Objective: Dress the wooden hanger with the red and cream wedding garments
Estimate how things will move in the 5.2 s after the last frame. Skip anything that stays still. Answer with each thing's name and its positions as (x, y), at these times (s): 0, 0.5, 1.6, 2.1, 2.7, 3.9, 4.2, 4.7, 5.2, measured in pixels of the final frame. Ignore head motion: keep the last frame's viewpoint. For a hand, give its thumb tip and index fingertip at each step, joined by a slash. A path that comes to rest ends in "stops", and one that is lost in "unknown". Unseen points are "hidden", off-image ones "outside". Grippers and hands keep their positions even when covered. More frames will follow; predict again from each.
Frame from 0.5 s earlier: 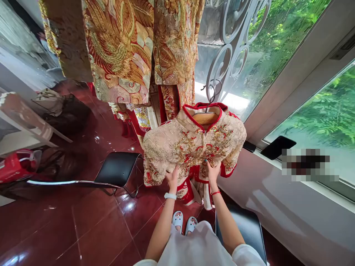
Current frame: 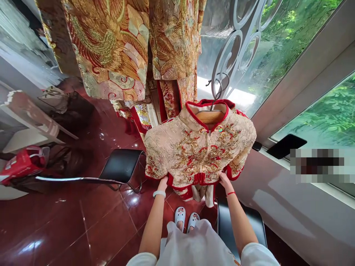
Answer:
left hand: (169, 170)/(170, 170) (165, 177)/(167, 177) unknown
right hand: (216, 170)/(215, 171) (220, 175)/(222, 173) (247, 117)/(241, 120) (217, 178)/(217, 181) (211, 181)/(215, 177) (242, 118)/(244, 127) (257, 131)/(253, 129) (219, 183)/(220, 186) (219, 179)/(217, 177)

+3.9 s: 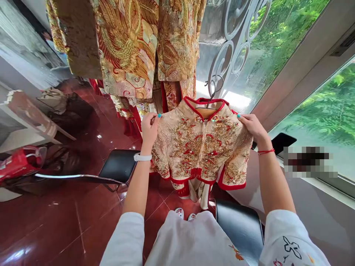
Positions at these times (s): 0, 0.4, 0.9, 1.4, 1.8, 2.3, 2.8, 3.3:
left hand: (159, 114)/(159, 119) (162, 127)/(157, 118) (166, 174)/(166, 178) (169, 175)/(167, 174) (186, 167)/(190, 158) (211, 146)/(222, 138) (200, 129)/(200, 128) (202, 131)/(204, 132)
right hand: (236, 116)/(239, 124) (250, 127)/(247, 126) (217, 178)/(218, 181) (217, 175)/(215, 173) (204, 163)/(202, 154) (227, 151)/(230, 143) (204, 128)/(203, 133) (206, 136)/(202, 142)

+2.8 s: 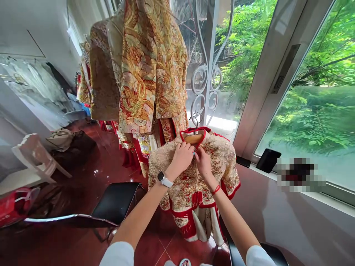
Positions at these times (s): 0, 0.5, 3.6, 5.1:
cream embroidered jacket with red trim: (194, 170) (196, 171) hidden outside
cream skirt with red trim: (200, 223) (200, 223) (199, 186) (198, 172)
left hand: (192, 152)/(192, 152) (193, 154)/(195, 154) (161, 187)/(159, 188) (202, 187)/(206, 191)
right hand: (194, 151)/(195, 155) (195, 157)/(195, 163) unknown

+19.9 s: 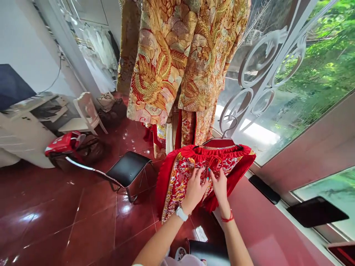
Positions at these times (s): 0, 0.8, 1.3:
red embroidered skirt: (201, 174) (210, 181) (211, 183)
left hand: (204, 180)/(206, 173) (183, 220)/(189, 214) (191, 206)/(194, 195)
right hand: (211, 170)/(213, 171) (235, 185)/(233, 183) (225, 179)/(232, 163)

